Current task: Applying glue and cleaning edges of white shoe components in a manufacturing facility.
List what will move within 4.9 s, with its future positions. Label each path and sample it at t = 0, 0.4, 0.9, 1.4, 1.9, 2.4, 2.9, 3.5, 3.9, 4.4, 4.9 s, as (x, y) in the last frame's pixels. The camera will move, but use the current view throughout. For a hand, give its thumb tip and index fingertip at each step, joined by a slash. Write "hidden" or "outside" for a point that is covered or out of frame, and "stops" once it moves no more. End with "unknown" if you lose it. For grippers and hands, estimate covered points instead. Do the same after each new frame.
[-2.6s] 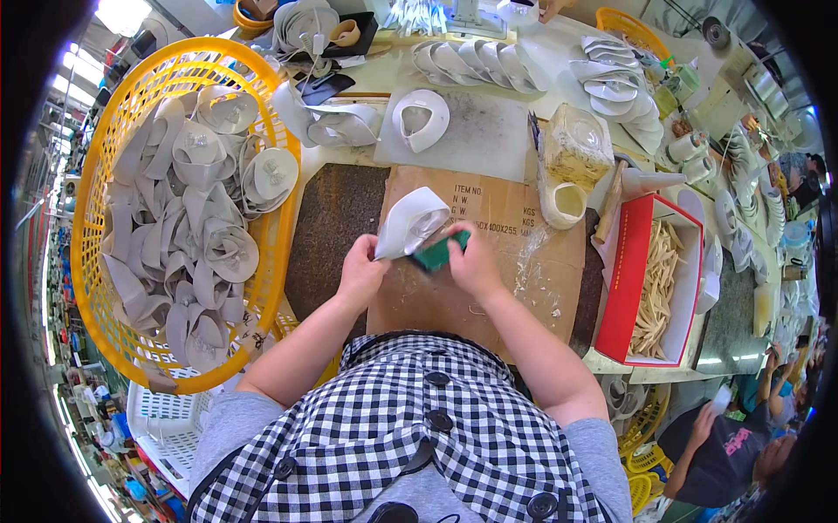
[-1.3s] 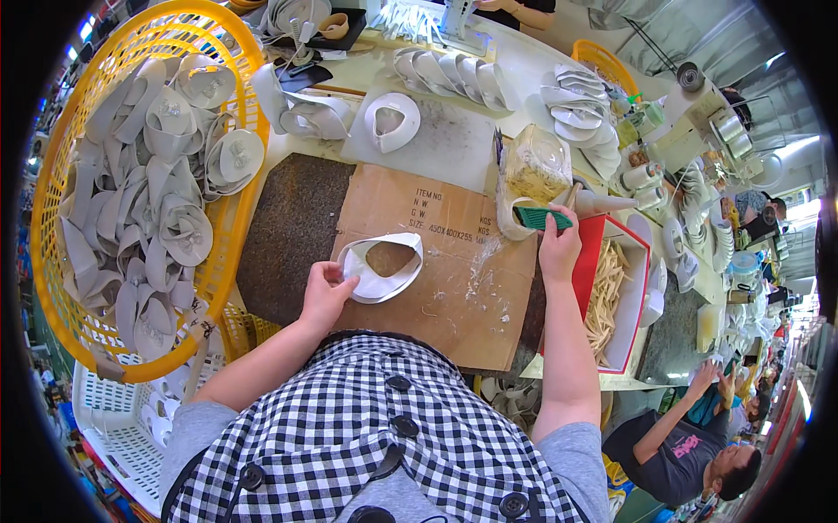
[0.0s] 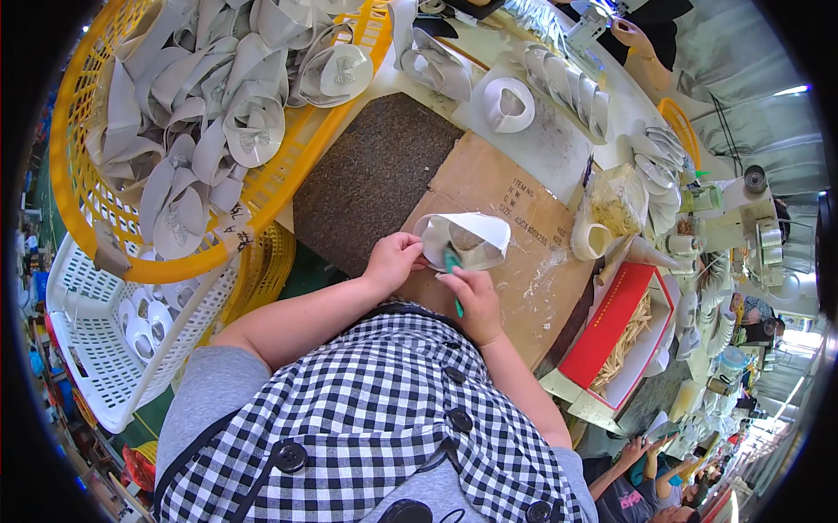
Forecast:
green brush: (453, 272) (528, 272) (607, 248) (549, 239) (522, 265) (514, 273) (492, 253) (467, 199) (482, 272) (471, 232) (471, 221)
white shoe upper: (463, 241) (474, 242) (510, 245) (492, 226) (497, 227) (500, 217) (441, 244) (436, 245) (438, 246) (436, 247) (280, 300)
left hand: (420, 243)/(426, 245) (432, 252)/(433, 245) (470, 217)/(480, 214) (464, 214)/(477, 216) (468, 193)/(495, 219) (464, 184)/(493, 200) (406, 235)/(427, 241) (405, 241)/(415, 240) (402, 238)/(414, 238) (412, 241)/(414, 241) (298, 298)/(278, 275)
right hand: (459, 293)/(452, 272) (529, 279)/(534, 267) (610, 247)/(616, 241) (564, 230)/(567, 220) (522, 279)/(528, 262) (514, 290)/(514, 280) (503, 245)/(503, 235) (480, 191)/(479, 182) (481, 282)/(484, 276) (484, 228)/(485, 218) (483, 216)/(484, 203)

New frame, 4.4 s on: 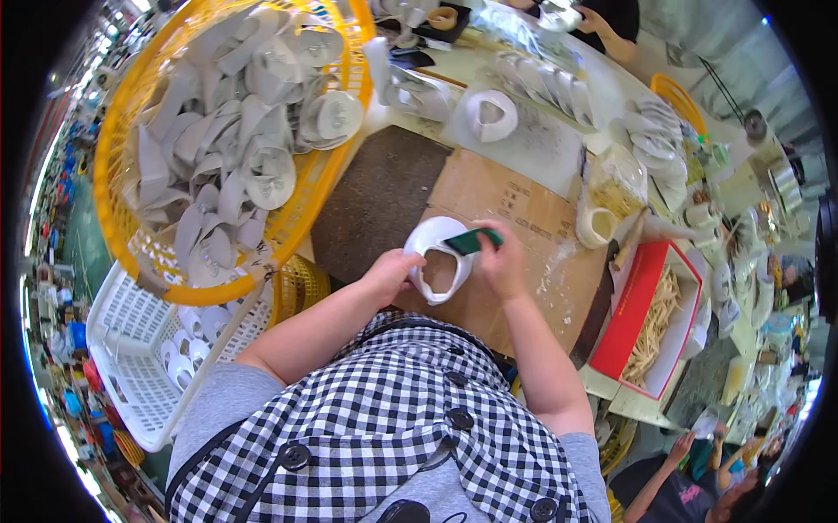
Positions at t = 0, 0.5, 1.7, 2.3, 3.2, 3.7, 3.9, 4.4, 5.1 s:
green brush: (473, 241) (475, 232) (490, 160) (527, 119) (429, 211) (464, 239) (485, 223) (502, 234) (380, 250)
white shoe upper: (439, 258) (302, 317) (178, 339) (184, 347) (184, 347) hidden hidden hidden hidden
white shoe upper: hidden hidden hidden hidden (396, 198) (422, 221) (446, 221) (431, 232) (395, 140)
white shoe upper: hidden hidden hidden hidden (342, 169) (381, 137) stops
white shoe upper: (491, 115) (491, 115) (491, 115) (546, 125) stops
left hand: (421, 257)/(425, 258) (321, 318)/(304, 300) (213, 349)/(208, 358) (275, 362)/(269, 366) (377, 173)/(381, 157) (410, 108)/(397, 92) (446, 204)/(445, 209) (437, 200)/(436, 214) (367, 118)/(382, 125)
right hand: (484, 234)/(484, 225) (484, 225)/(484, 213) (480, 159)/(483, 152) (526, 127)/(536, 119) (442, 210)/(427, 201) (475, 239)/(464, 226) (481, 225)/(476, 211) (478, 208)/(477, 218) (382, 244)/(382, 237)

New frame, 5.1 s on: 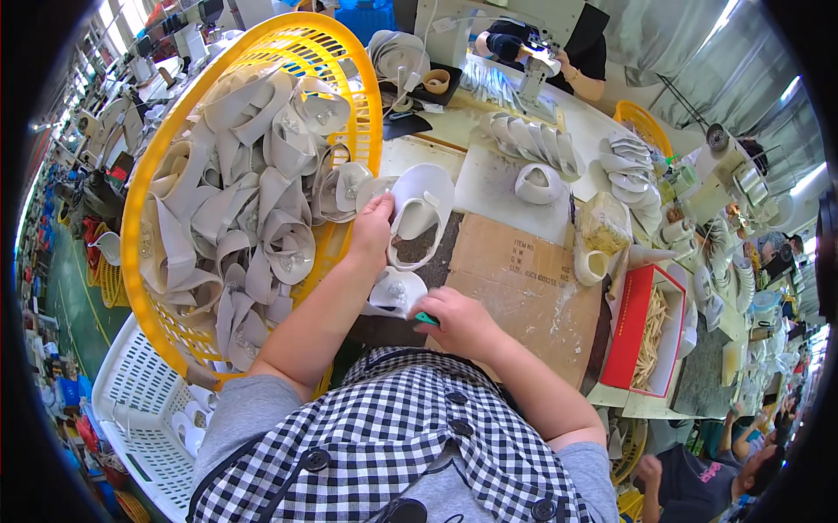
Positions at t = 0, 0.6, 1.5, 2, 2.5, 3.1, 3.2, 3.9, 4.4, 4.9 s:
green brush: (427, 319) (507, 312) (546, 342) (527, 351) (526, 290) (529, 338) (524, 346) (525, 358) (560, 336) (581, 373)
white shoe upper: (420, 214) (485, 259) (516, 294) (505, 301) (509, 302) (507, 313) (509, 327) (509, 341) (510, 340) (499, 333)
left hand: (392, 195)/(406, 200) (474, 267)/(477, 234) (471, 269)/(468, 264) (496, 280)/(498, 281) (496, 286)/(502, 287) (506, 296)/(506, 301) (511, 314)/(506, 316) (509, 330)/(505, 330) (510, 326)/(509, 330) (497, 315)/(499, 318)
right hand: (427, 314)/(427, 308) (512, 274)/(503, 259) (549, 312)/(541, 300) (518, 354)/(516, 332) (522, 292)/(530, 282) (515, 343)/(515, 330) (512, 355)/(514, 345) (515, 365)/(517, 359) (551, 335)/(552, 339) (557, 362)/(556, 350)

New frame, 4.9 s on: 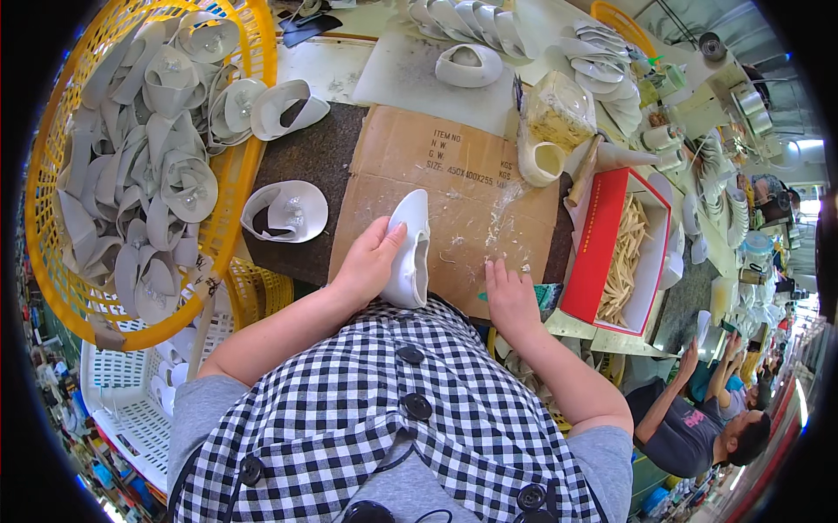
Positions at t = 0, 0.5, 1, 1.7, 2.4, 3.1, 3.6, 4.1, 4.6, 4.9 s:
green brush: (534, 298) (483, 281) (545, 229) (566, 153) stops
white shoe upper: (409, 248) (400, 243) (390, 236) (370, 189) (371, 178) (373, 178) (373, 187) (371, 218) (370, 256) (360, 238)
dark thread snips: (517, 93) (517, 93) (517, 93) (517, 93) (516, 82) (515, 73) (428, 201) (419, 226) (414, 257) (439, 263)
left hand: (401, 225)/(411, 229) (388, 218)/(402, 220) (367, 210)/(385, 214) (375, 203)/(370, 174) (378, 194)/(375, 173) (372, 188)/(375, 172) (377, 208)/(379, 178) (377, 246)/(379, 201) (365, 284)/(389, 234) (360, 266)/(377, 218)
right hand: (501, 283)/(500, 269) (492, 280)/(481, 272) (560, 197)/(541, 206) (533, 78)/(533, 72) (529, 90)/(533, 92) (506, 55)/(505, 61) (431, 195)/(429, 198) (424, 239)/(427, 217) (421, 270)/(425, 249) (420, 286)/(427, 269)

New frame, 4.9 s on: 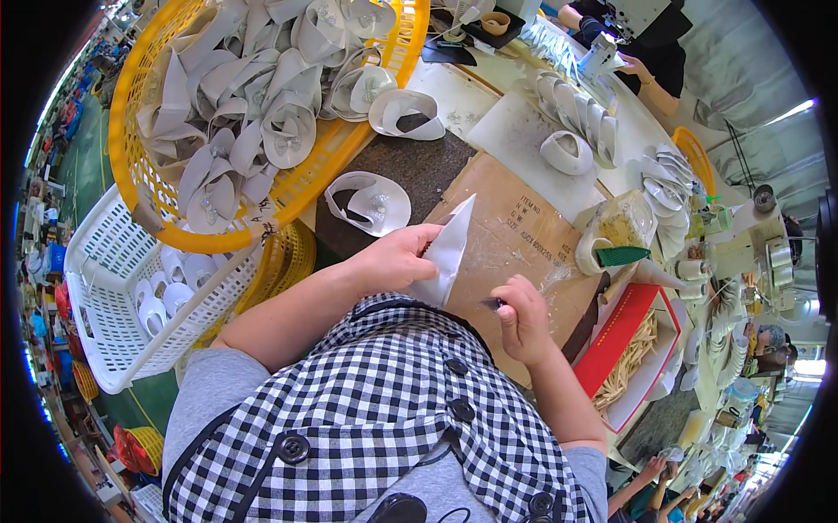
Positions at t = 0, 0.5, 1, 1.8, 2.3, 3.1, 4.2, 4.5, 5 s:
white shoe upper: (445, 255) (445, 238) (451, 241) (459, 237) (462, 229) (464, 237) (462, 235) (462, 241) (439, 245)
dark thread snips: (494, 303) (475, 266) (479, 267) (489, 261) (493, 259) (495, 263) (497, 264) (494, 269) (548, 230)
left hand: (436, 278)/(464, 245) (445, 263)/(457, 229) (452, 265)/(464, 229) (461, 257)/(462, 213) (466, 260)/(455, 209) (466, 264)/(462, 216) (466, 240)/(462, 208) (462, 240)/(464, 211) (433, 250)/(439, 236)
right hand: (484, 314)/(490, 304) (476, 283)/(488, 270) (481, 279)/(493, 271) (492, 276)/(501, 264) (492, 273)/(502, 266) (488, 267)/(495, 248) (499, 280)/(515, 265) (499, 280)/(516, 272) (542, 233)/(542, 228)

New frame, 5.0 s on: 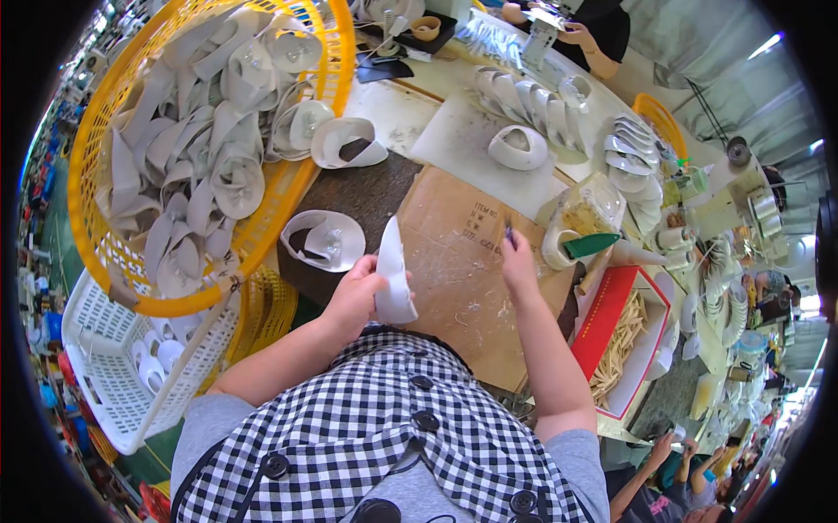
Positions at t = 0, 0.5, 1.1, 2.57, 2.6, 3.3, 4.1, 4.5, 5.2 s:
green brush: (591, 245) (591, 245) (591, 245) (465, 252) (460, 258) (462, 248) (499, 290) (531, 277) (460, 281)
white shoe upper: (394, 273) (397, 258) (423, 295) (435, 230) (433, 231) (433, 234) (430, 235) (432, 250) (436, 260)
dark thread snips: (509, 234) (537, 183) stops
left hand: (387, 280)/(394, 264) (383, 253)/(391, 245) (414, 281)/(415, 282) (431, 215)/(439, 206) (430, 216)/(437, 207) (402, 252)/(409, 241) (384, 246)/(398, 240) (403, 252)/(391, 241) (396, 260)/(397, 260)
right hand: (504, 237)/(505, 231) (477, 226)/(487, 210) (444, 289)/(458, 267) (470, 248)/(476, 237) (466, 252)/(472, 241) (469, 246)/(472, 236) (500, 287)/(510, 283) (534, 279)/(544, 272) (463, 288)/(458, 265)

